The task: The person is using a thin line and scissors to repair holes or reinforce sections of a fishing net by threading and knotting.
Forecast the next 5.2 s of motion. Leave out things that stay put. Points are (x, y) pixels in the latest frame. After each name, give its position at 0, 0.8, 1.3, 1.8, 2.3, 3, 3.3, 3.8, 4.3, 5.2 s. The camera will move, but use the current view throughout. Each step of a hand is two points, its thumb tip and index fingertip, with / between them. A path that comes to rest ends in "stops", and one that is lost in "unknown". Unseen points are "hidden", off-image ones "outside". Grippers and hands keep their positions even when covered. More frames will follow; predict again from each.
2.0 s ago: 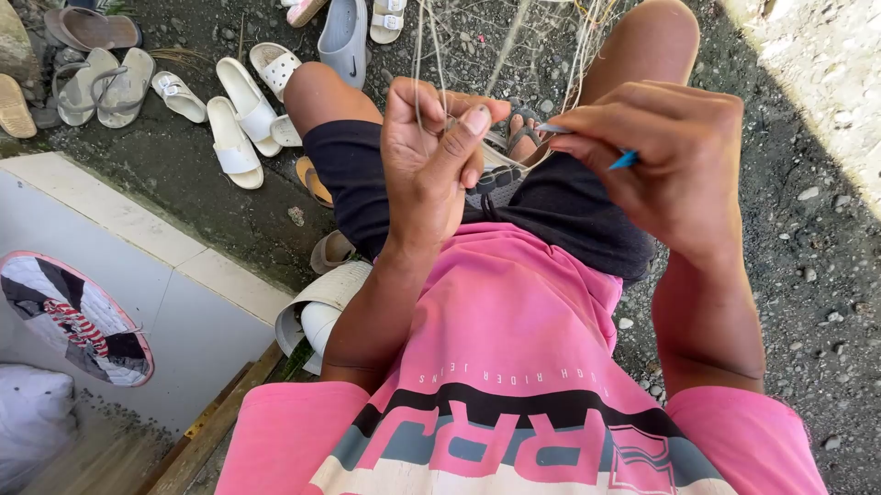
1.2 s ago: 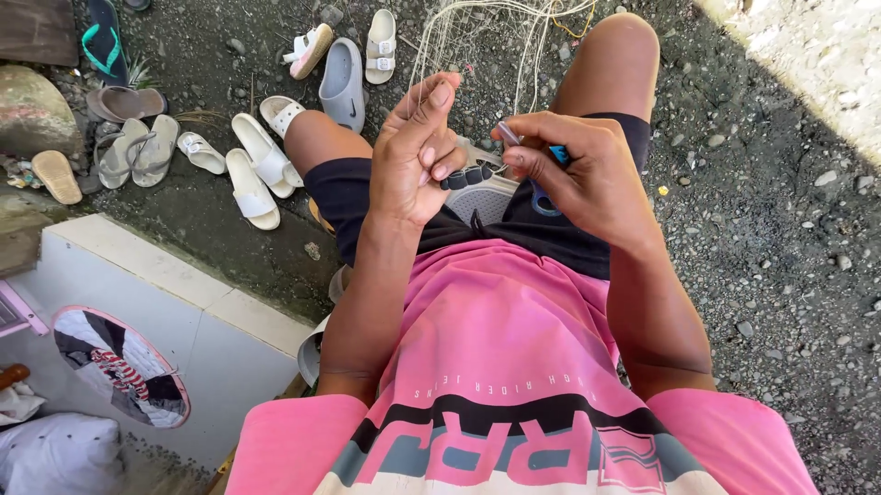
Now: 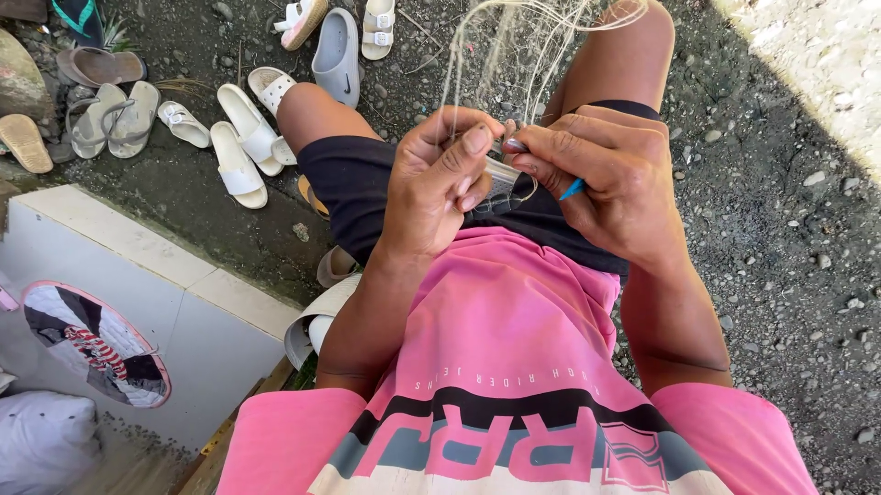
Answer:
fishing net with white line and dark weights: (502, 76) (492, 64) (485, 64) (480, 63) (474, 60) (469, 55) (469, 52) (465, 54) (478, 34) (612, 33)
blue-handled scissors: hidden hidden hidden hidden hidden hidden hidden hidden (551, 144) (610, 197)
small metal clipper with pointed blue handle: (548, 168) (552, 149) (534, 147) (544, 143) (556, 131) (535, 124) (530, 119) (580, 89) (577, 34) (689, 130)
left hand: (481, 137)/(494, 134) (448, 141)/(462, 141) (449, 145)/(462, 143) (443, 136)/(453, 141) (417, 134)/(426, 140) (432, 138)/(441, 140) (437, 135)/(442, 139) (421, 129)/(431, 135) (426, 105)/(430, 114) (559, 77)/(567, 89)
right hand: (517, 160)/(513, 139) (535, 111)/(526, 113) (523, 111)/(508, 110) (546, 115)/(516, 113) (513, 134)/(522, 118) (495, 111)/(508, 97) (495, 107)/(505, 86) (532, 84)/(541, 83) (577, 15)/(477, 29) (631, 107)/(614, 117)

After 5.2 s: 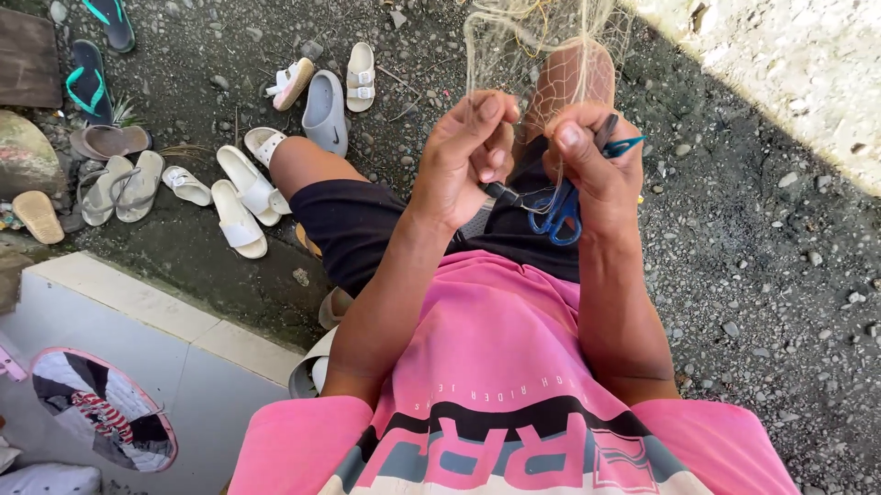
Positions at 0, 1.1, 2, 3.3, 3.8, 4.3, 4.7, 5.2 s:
fishing net with white line and dark weights: (537, 69) (519, 98) (545, 95) (479, 114) (465, 119) (428, 121) (428, 124) (437, 125)
blue-handled scissors: (560, 206) (555, 214) (564, 223) (534, 223) (534, 218) hidden hidden hidden
small metal clipper with pointed blue handle: (617, 142) (593, 167) (601, 174) (557, 179) (560, 174) (529, 218) (528, 207) (504, 203)
left hand: (497, 108)/(509, 118) (476, 147)/(457, 137) (515, 143)/(538, 139) (472, 157)/(469, 155) (459, 181)/(423, 182) (436, 176)/(399, 181) (431, 183)/(393, 188) (447, 178)/(411, 182)
right hand: (563, 127)/(554, 138) (526, 145)/(530, 139) (535, 155)/(533, 152) (497, 167)/(498, 168) (508, 156)/(508, 169) (511, 216)/(502, 201) (482, 194)/(492, 181) (475, 196)/(476, 173)

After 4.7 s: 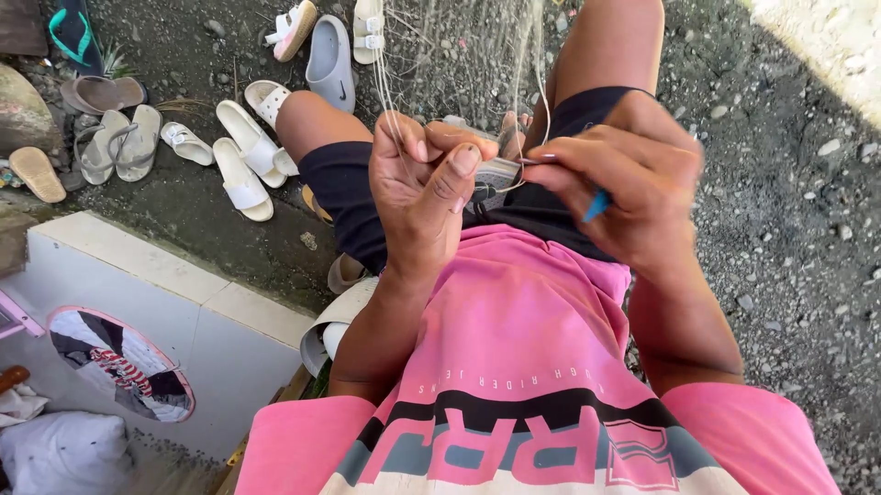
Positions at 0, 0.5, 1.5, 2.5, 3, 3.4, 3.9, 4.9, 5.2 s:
fishing net with white line and dark weights: (465, 83) (476, 84) (462, 76) (468, 80) (468, 81) (479, 66) (483, 47) (645, 24) (592, 23)
blue-handled scissors: hidden hidden hidden hidden (564, 194) (542, 195) (569, 150) (635, 198) (615, 194)
small metal clipper with pointed blue handle: (578, 187) (549, 181) (571, 156) (531, 175) (598, 141) (571, 158) (608, 76) (710, 150) (673, 149)
left hand: (466, 154)/(420, 158) (484, 150)/(441, 152) (479, 141)/(429, 148) (486, 140)/(438, 150) (481, 139)/(433, 149) (469, 126)/(429, 126) (451, 108)/(446, 81) (593, 87)/(615, 55) (472, 66)/(485, 95)
right hand: (525, 170)/(537, 154) (515, 172)/(518, 143) (545, 153)/(503, 118) (526, 151)/(510, 137) (532, 126)/(526, 140) (500, 142)/(502, 147) (541, 57)/(534, 46) (650, 140)/(636, 138) (602, 137)/(602, 135)

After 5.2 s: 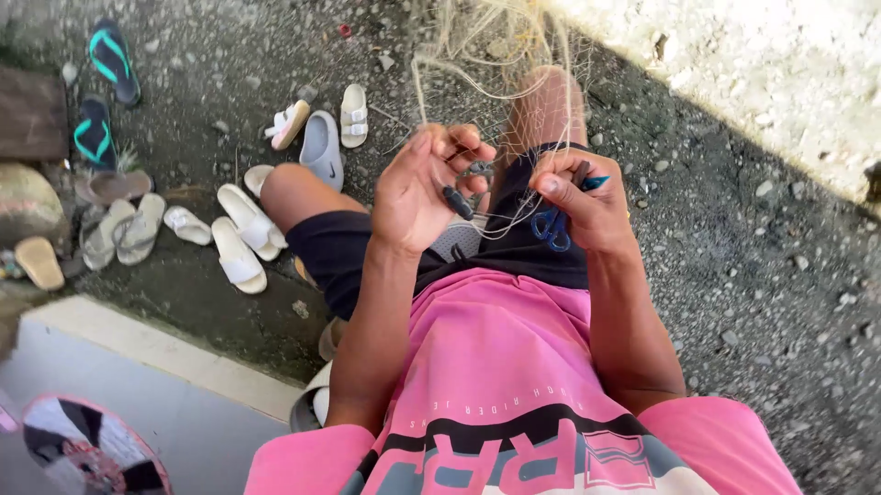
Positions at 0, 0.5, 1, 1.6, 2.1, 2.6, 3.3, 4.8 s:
fishing net with white line and dark weights: (507, 99) (474, 114) (480, 123) (405, 131) (411, 140) (414, 144) (412, 143) (404, 143)
blue-handled scissors: (555, 220) (541, 210) (539, 233) hidden hidden hidden hidden (471, 221)
small metal clipper with pointed blue handle: (589, 180) (578, 168) (559, 193) (538, 243) (471, 208) (455, 205) (468, 194) (480, 181)
left hand: (425, 135)/(438, 154) (461, 187)/(425, 178) (477, 204)/(433, 205) (409, 206)/(389, 203) (415, 199)/(398, 201) (417, 205)/(403, 211) (422, 196)/(412, 202) (398, 188)/(377, 184)
right hand: (534, 178)/(536, 177) (524, 166)/(527, 168) (509, 186)/(511, 191) (518, 238)/(511, 229) (457, 202)/(460, 197) (469, 197)/(471, 201) (447, 199)/(450, 199) (440, 190)/(444, 190)

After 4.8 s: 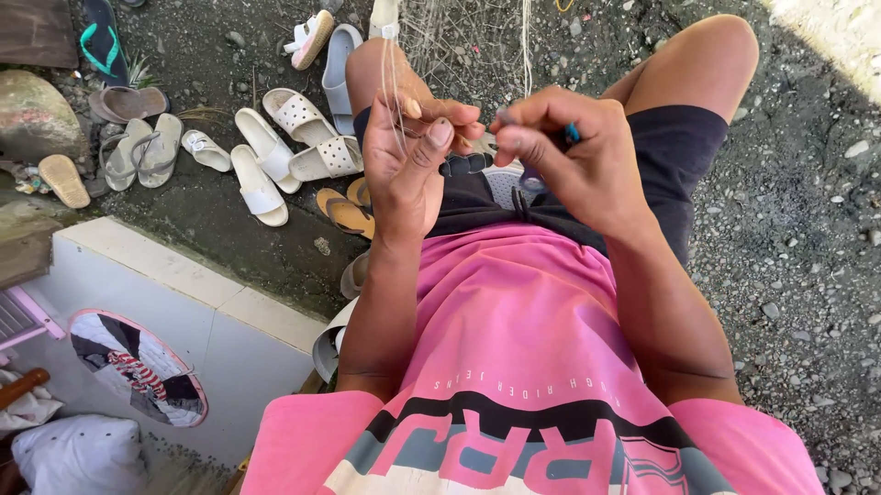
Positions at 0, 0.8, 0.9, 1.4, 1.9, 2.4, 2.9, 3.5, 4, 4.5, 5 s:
fishing net with white line and dark weights: (457, 66) (471, 77) (472, 78) (478, 77) (480, 70) (479, 74) (482, 78) (485, 76) (480, 68) (526, 69) (529, 73)
blue-handled scissors: (534, 180) (548, 179) (550, 179) (559, 178) (550, 168) hidden hidden (578, 171) (531, 170) (572, 191) (571, 194)
small metal clipper with pointed blue handle: (553, 128) (524, 171) (520, 172) (536, 125) (528, 116) (523, 122) (524, 123) (526, 126) (572, 79) (631, 137) (627, 149)
left hand: (443, 129)/(416, 120) (462, 135)/(434, 135) (462, 134)/(435, 132) (450, 121)/(432, 124) (463, 121)/(442, 125) (464, 121)/(443, 125) (470, 121)/(450, 125) (474, 122)/(453, 123) (451, 103)/(429, 110) (458, 104)/(439, 109) (434, 97)/(454, 90)
right hand: (499, 136)/(503, 135) (509, 131)/(505, 121) (511, 127)/(506, 124) (492, 151)/(498, 146) (493, 133)/(492, 123) (495, 136)/(490, 123) (497, 132)/(501, 124) (499, 147)/(508, 155) (517, 77)/(516, 95) (574, 126)/(583, 135) (563, 139)/(568, 136)

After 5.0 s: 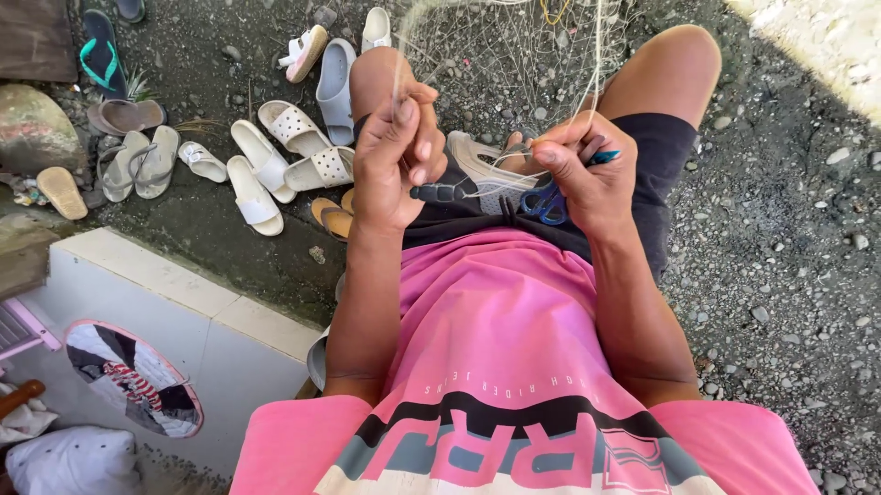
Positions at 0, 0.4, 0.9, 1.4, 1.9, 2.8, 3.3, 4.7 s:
fishing net with white line and dark weights: (502, 85) (538, 73) (500, 80) (504, 97) (500, 95) (504, 85) (579, 71) (454, 18)
blue-handled scissors: (548, 199) (564, 213) (568, 226) hidden hidden (562, 228) (622, 233) (617, 87)
small metal clipper with pointed blue handle: (599, 155) (600, 164) (586, 186) (557, 183) (557, 162) (613, 188) (690, 195) (640, 51)
left hand: (412, 109)/(431, 101) (516, 172)/(522, 131) (513, 161)/(507, 138) (514, 178)/(519, 157) (512, 166)/(517, 145) (359, 88)/(388, 94) (415, 40)/(440, 49) (359, 102)/(338, 96)
right hand: (538, 147)/(544, 144) (536, 151)/(543, 146) (570, 184)/(555, 181) (519, 196)/(527, 187) (528, 160)/(523, 164) (557, 180)/(558, 172) (633, 185)/(630, 176) (606, 64)/(630, 35)

